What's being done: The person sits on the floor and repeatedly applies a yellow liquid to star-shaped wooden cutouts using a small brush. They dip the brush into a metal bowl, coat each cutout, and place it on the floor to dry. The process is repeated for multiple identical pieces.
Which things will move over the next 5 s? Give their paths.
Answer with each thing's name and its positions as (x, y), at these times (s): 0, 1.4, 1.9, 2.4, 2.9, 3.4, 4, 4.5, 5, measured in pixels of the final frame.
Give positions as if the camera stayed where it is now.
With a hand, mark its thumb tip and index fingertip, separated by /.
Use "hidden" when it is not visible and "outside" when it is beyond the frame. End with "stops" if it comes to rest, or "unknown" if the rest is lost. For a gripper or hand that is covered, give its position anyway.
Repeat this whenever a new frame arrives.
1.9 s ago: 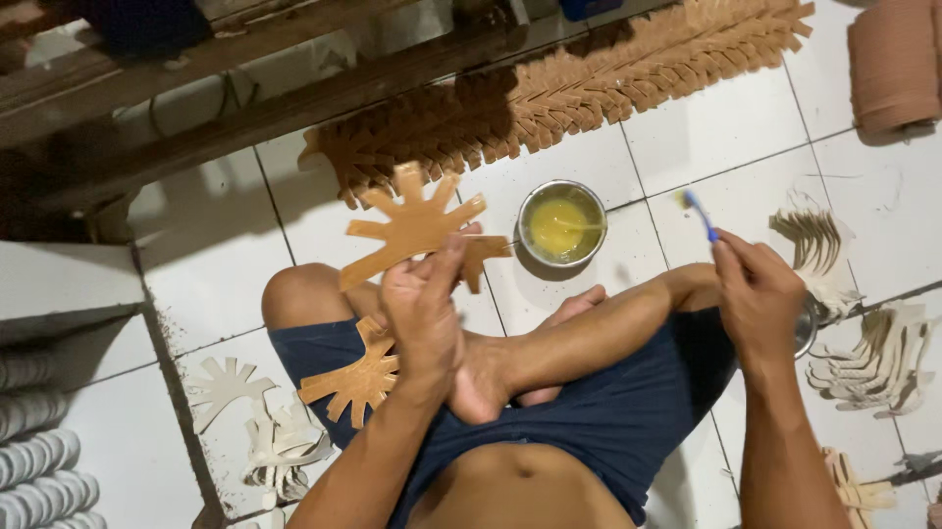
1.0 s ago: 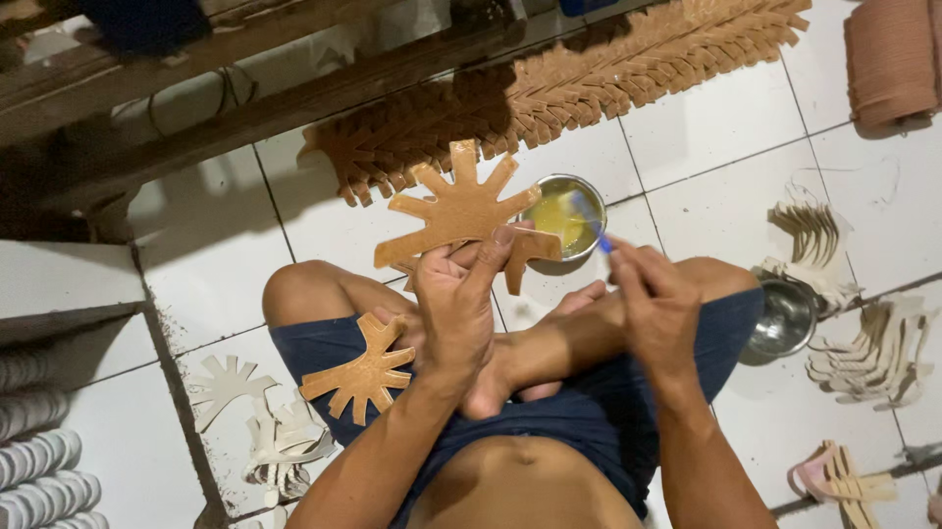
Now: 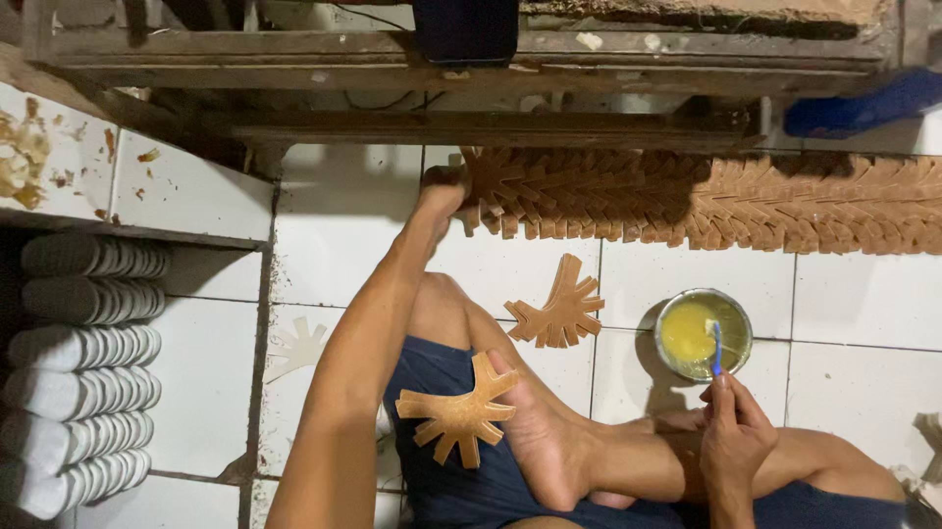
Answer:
blue toothbrush: (717, 360) (711, 357) (730, 358) (765, 401) (820, 471) (778, 502) (820, 464) (800, 520) (897, 493)
tan star-shaped cutout: (486, 185) (505, 190) stops
tan star-shaped cutout: (462, 413) (462, 413) (462, 413) (470, 415) (530, 411) (633, 504) (644, 504) (660, 478) (640, 446)
left hand: (476, 167)/(478, 184) (503, 247)/(510, 235) (573, 327)/(569, 302) (504, 380)/(492, 368) (559, 459)/(550, 442) outside/(707, 482) outside/(700, 496) outside/(736, 498) outside/(714, 473)
right hand: (721, 382)/(719, 369) (718, 378)/(717, 363) (730, 369)/(733, 359) outside (847, 509)/(835, 493) outside/(803, 511) (829, 493)/(836, 462) outside/(837, 520) (900, 522)/(903, 492)

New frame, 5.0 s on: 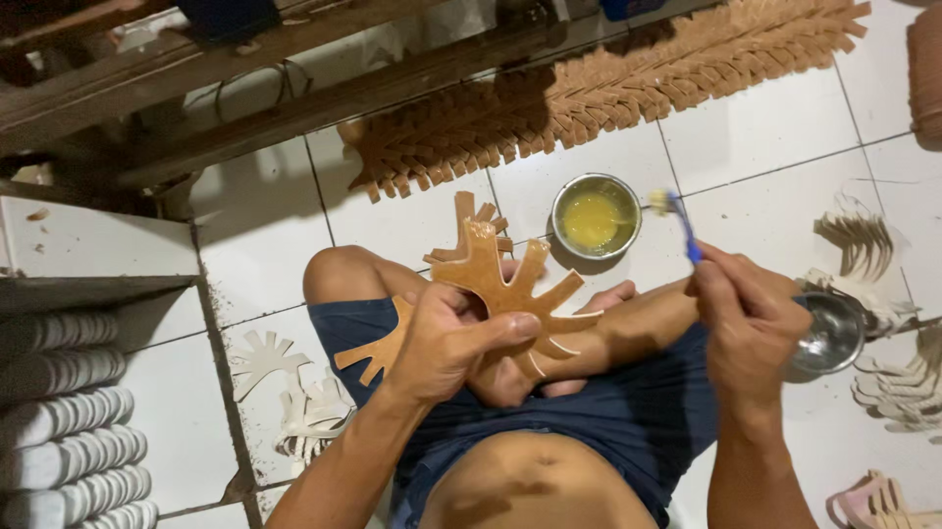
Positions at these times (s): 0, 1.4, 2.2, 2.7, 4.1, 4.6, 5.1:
blue toothbrush: (690, 244) (625, 268) (622, 287) (620, 226) (643, 233) (653, 245) (645, 251)
tan star-shaped cutout: (512, 301) (512, 295) (496, 271) (471, 264) (505, 242) (508, 240) (498, 231)
left hand: (524, 321)/(531, 277) (536, 307)/(546, 274) (527, 273)/(540, 250) (489, 262)/(498, 247) (531, 233)/(551, 229) (544, 238)/(566, 236) (520, 221)/(549, 236)
right hand: (700, 266)/(694, 241) (656, 289)/(648, 264) (646, 307)/(639, 282) (628, 234)/(627, 221) (667, 251)/(661, 229) (628, 265)/(622, 237) (652, 279)/(647, 250)

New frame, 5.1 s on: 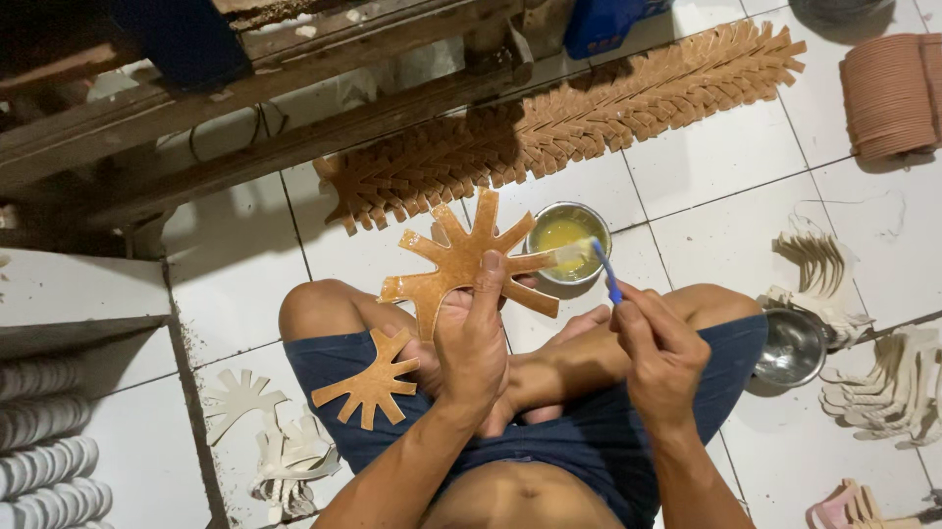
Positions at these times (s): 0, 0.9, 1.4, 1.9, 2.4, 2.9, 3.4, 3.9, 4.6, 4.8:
blue toothbrush: (611, 282) (579, 299) (578, 296) (621, 280) (633, 263) (610, 266) (590, 264) (587, 265) (574, 254) (571, 248)
tan star-shaped cutout: (471, 264) (452, 247) (451, 246) (444, 246) (410, 247) (329, 192) stops
left hand: (489, 258)/(519, 271) (487, 255)/(509, 247) (489, 250)/(511, 246) (476, 249)/(499, 247) (399, 258)/(400, 251) (309, 203)/(314, 200) (314, 184)/(322, 187) (306, 189)/(316, 192) (454, 274)/(439, 255) (462, 280)/(451, 256)
right hand: (619, 308)/(612, 281) (588, 316)/(584, 284) (591, 316)/(588, 288) (640, 295)/(635, 276) (635, 277)/(627, 269) (613, 284)/(609, 279) (594, 281)/(595, 273) (590, 285)/(591, 271) (583, 265)/(584, 252) (577, 255)/(576, 245)

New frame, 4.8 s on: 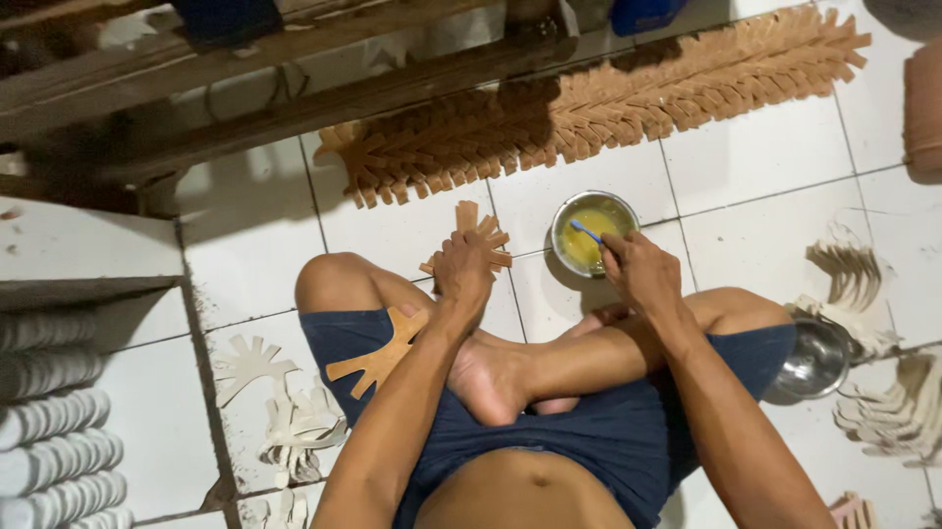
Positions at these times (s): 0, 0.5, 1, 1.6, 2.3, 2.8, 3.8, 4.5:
blue toothbrush: (601, 241) (840, 261) (774, 279) (628, 319) (625, 301) (642, 329) (629, 321) (658, 326)
tan star-shaped cutout: (475, 250) (469, 249) (471, 253) (527, 362) (532, 377) (550, 357) (536, 349) (518, 327)
left hand: (482, 264)/(473, 239) (477, 252)/(465, 238) (481, 244)/(473, 244) (541, 336)/(553, 295) (548, 351)/(562, 310) (553, 346)/(568, 306) (549, 342)/(563, 306) (538, 331)/(555, 298)
right hand: (607, 249)/(606, 239) (852, 270)/(855, 261) (787, 303)/(784, 280) (641, 337)/(638, 308) (650, 324)/(646, 294) (660, 347)/(658, 320) (653, 336)/(646, 309) (675, 345)/(671, 318)

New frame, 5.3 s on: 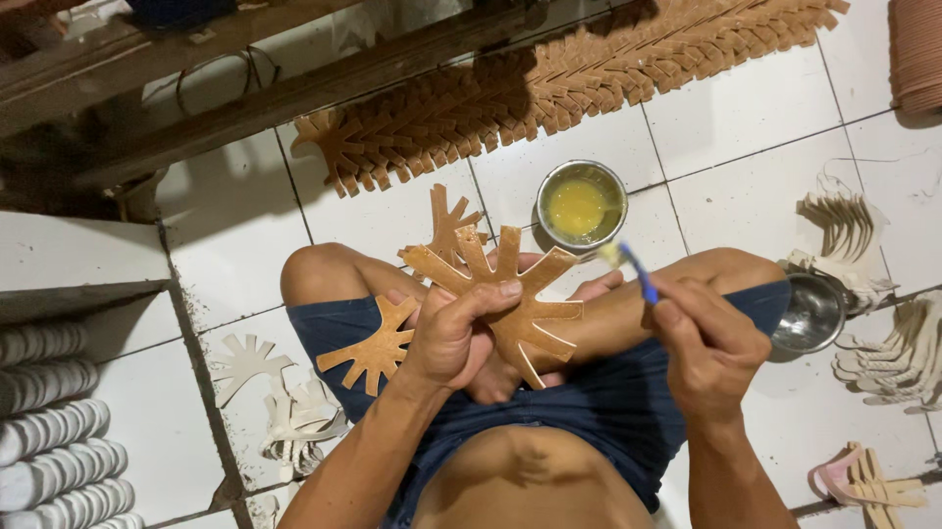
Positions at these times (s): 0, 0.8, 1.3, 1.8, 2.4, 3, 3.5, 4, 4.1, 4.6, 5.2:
blue toothbrush: (646, 284) (675, 229) (635, 265) (710, 255) (617, 285) (708, 239) (617, 262) (616, 255) (619, 242) (601, 250) (622, 224)
tan star-shaped cutout: (508, 300) (469, 279) (508, 283) (485, 272) (487, 269) (475, 262) (474, 249) (479, 233) (477, 234) (451, 219) (440, 203)
left hand: (508, 287)/(532, 259) (479, 287)/(486, 260) (531, 292)/(550, 263) (506, 275)/(510, 232) (504, 267)/(499, 221) (494, 262)/(493, 225) (502, 248)/(497, 209) (503, 237)/(502, 202) (515, 240)/(517, 215) (493, 229)/(498, 206) (468, 221)/(475, 208)
right hand: (652, 295)/(646, 269) (682, 242)/(676, 226) (649, 279)/(646, 253) (726, 277)/(722, 250) (633, 295)/(627, 269) (713, 258)/(704, 236) (631, 286)/(624, 261) (588, 271)/(584, 261) (587, 264)/(583, 250) (609, 272)/(605, 245) (634, 242)/(625, 233)

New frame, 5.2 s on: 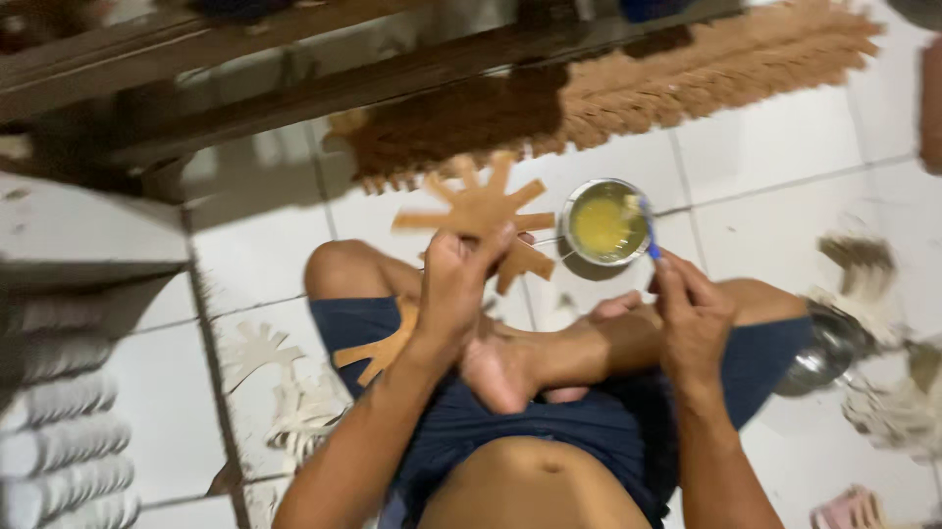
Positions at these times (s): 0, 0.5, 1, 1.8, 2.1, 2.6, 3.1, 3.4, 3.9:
blue toothbrush: (652, 245) (608, 238) (602, 249) (591, 253) (593, 252) (609, 246) (647, 236) (629, 231) (819, 252)
tan star-shaped cutout: (478, 210) (341, 172) (350, 149) stops
tan star-shaped cutout: (391, 351) (391, 351) (391, 351) (391, 351) (391, 351) (391, 351) (391, 351) (410, 344) (516, 297)
left hand: (506, 230)/(512, 218) (326, 166)/(333, 174) (327, 138)/(340, 154) (325, 138)/(335, 156) (322, 152)/(327, 147) (481, 231)/(478, 224) (445, 266)/(428, 240) (424, 362)/(409, 342) (515, 285)/(513, 274)
right hand: (663, 265)/(655, 255) (615, 254)/(609, 253) (608, 264)/(604, 260) (599, 269)/(595, 266) (600, 267)/(600, 257) (617, 263)/(611, 255) (649, 252)/(642, 243) (635, 241)/(636, 233) (830, 262)/(835, 248)

